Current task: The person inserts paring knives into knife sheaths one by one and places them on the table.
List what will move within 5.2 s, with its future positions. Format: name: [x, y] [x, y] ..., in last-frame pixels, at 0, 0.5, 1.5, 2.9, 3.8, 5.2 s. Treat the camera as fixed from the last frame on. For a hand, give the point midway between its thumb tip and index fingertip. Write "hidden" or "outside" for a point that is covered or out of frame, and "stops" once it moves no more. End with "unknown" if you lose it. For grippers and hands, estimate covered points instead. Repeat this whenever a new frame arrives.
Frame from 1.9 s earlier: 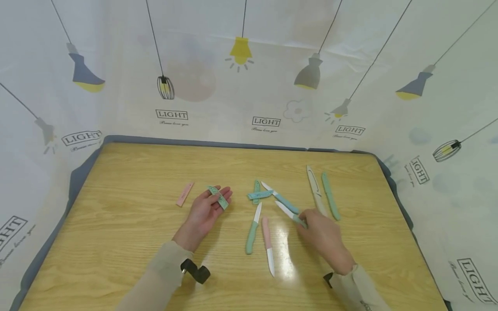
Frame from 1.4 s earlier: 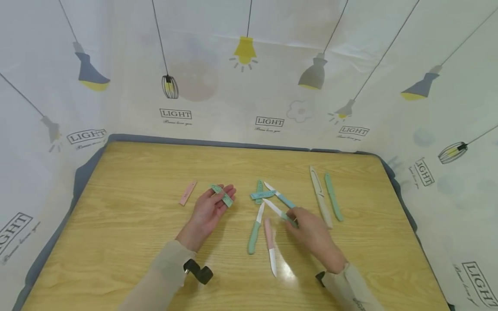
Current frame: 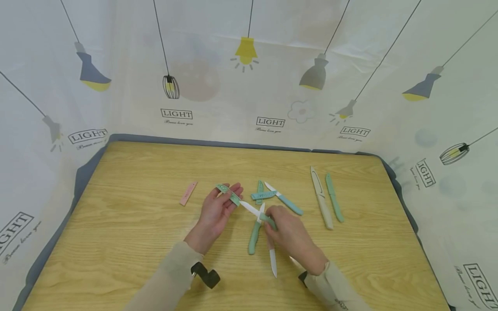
green knife sheath: [230, 195] [229, 195] [233, 196] [242, 199] [246, 200] [303, 186]
green-handled paring knife: [261, 215] [260, 213] [258, 211] [255, 209] [258, 214] [308, 198]
left hand: [232, 185] [232, 185] [236, 187] [245, 192] [249, 191] [225, 189]
right hand: [266, 217] [265, 215] [261, 212] [259, 209] [262, 217] [306, 202]

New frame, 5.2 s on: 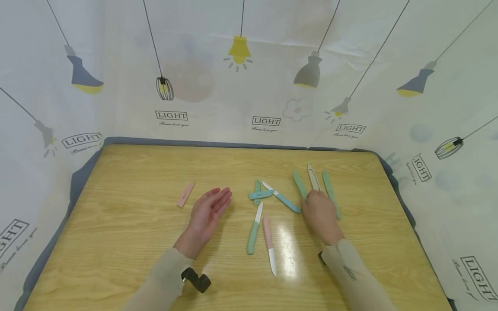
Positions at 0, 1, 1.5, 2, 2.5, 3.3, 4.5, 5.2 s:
blue knife sheath: [261, 195] [261, 195] [261, 195] [261, 195] [261, 195] hidden [241, 189] [228, 192]
left hand: [222, 189] [220, 189] [218, 188] [232, 184] [264, 190] [266, 192] [245, 180] [228, 182]
right hand: [303, 200] [310, 196] [338, 201] [336, 203] [333, 205] [329, 205] [271, 223] [253, 233]

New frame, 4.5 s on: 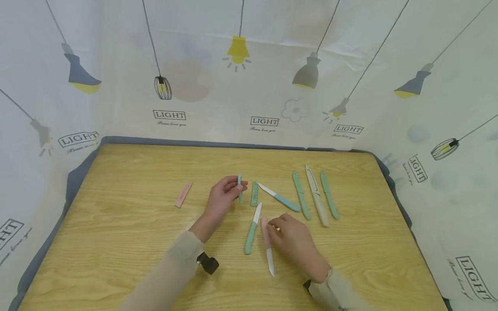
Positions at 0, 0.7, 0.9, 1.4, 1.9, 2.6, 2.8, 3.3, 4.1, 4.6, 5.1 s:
blue knife sheath: [240, 189] [226, 192] [224, 192] [219, 190] [215, 190] [212, 189] [214, 189] [215, 193] [220, 194] stops
green-handled paring knife: [254, 225] [253, 224] [250, 223] [246, 222] [245, 223] [248, 215] [251, 212] [255, 214] [256, 212] [255, 216] [254, 217]
pink-handled paring knife: [268, 246] hidden hidden hidden [261, 261] [269, 251] [272, 248] stops
left hand: [243, 180] [226, 182] [224, 181] [218, 181] [214, 181] [212, 179] [213, 180] [216, 183] [221, 182] [222, 182] [225, 184]
right hand: [269, 223] [252, 233] [249, 233] [252, 228] [248, 226] [249, 213] [253, 211] [258, 213] [258, 211] [257, 215] [255, 217]

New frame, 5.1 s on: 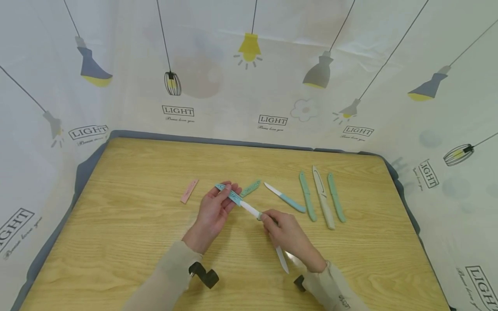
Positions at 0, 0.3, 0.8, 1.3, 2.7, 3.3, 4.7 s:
blue knife sheath: [230, 194] [231, 195] [237, 198] [239, 198] [242, 200] [278, 185] [292, 181]
green-handled paring knife: [260, 216] [258, 215] [255, 212] [254, 211] [256, 211] [286, 199] [295, 194]
left hand: [231, 182] [234, 184] [240, 187] [242, 188] [245, 190] [237, 187] [230, 191]
right hand: [261, 216] [259, 216] [256, 213] [255, 212] [263, 213] [287, 202] [295, 201]

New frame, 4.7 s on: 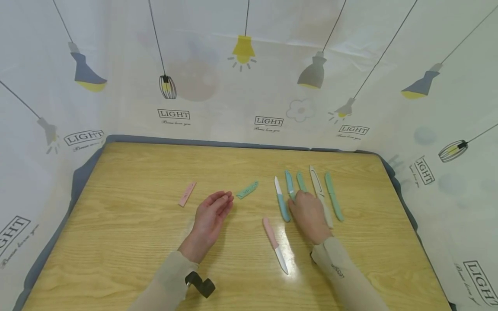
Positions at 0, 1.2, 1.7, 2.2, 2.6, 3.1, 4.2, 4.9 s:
green knife sheath: [247, 190] [247, 190] [252, 187] [253, 187] [250, 187] [242, 181] [228, 190] [226, 191]
left hand: [228, 193] [245, 181] [253, 184] [250, 187] [249, 185] [243, 182] [233, 184] [230, 185]
right hand: [292, 201] [292, 204] [292, 205] [291, 205] [291, 205] [288, 203] [274, 202] [277, 205]

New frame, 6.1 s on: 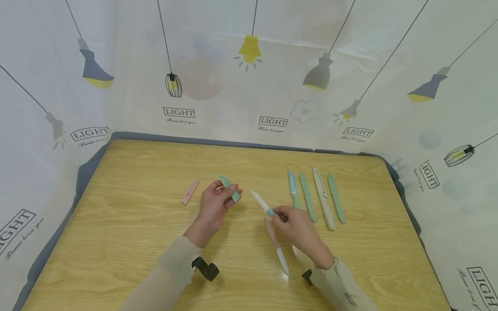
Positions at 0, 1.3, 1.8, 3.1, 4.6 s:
green knife sheath: [230, 189] [232, 189] [233, 190] [234, 190] [240, 194]
blue-handled paring knife: [271, 213] [259, 218] [257, 217] [255, 211] [255, 209]
left hand: [234, 182] [235, 182] [236, 183] [236, 183] [244, 188]
right hand: [272, 212] [259, 218] [257, 217] [256, 212] [257, 209]

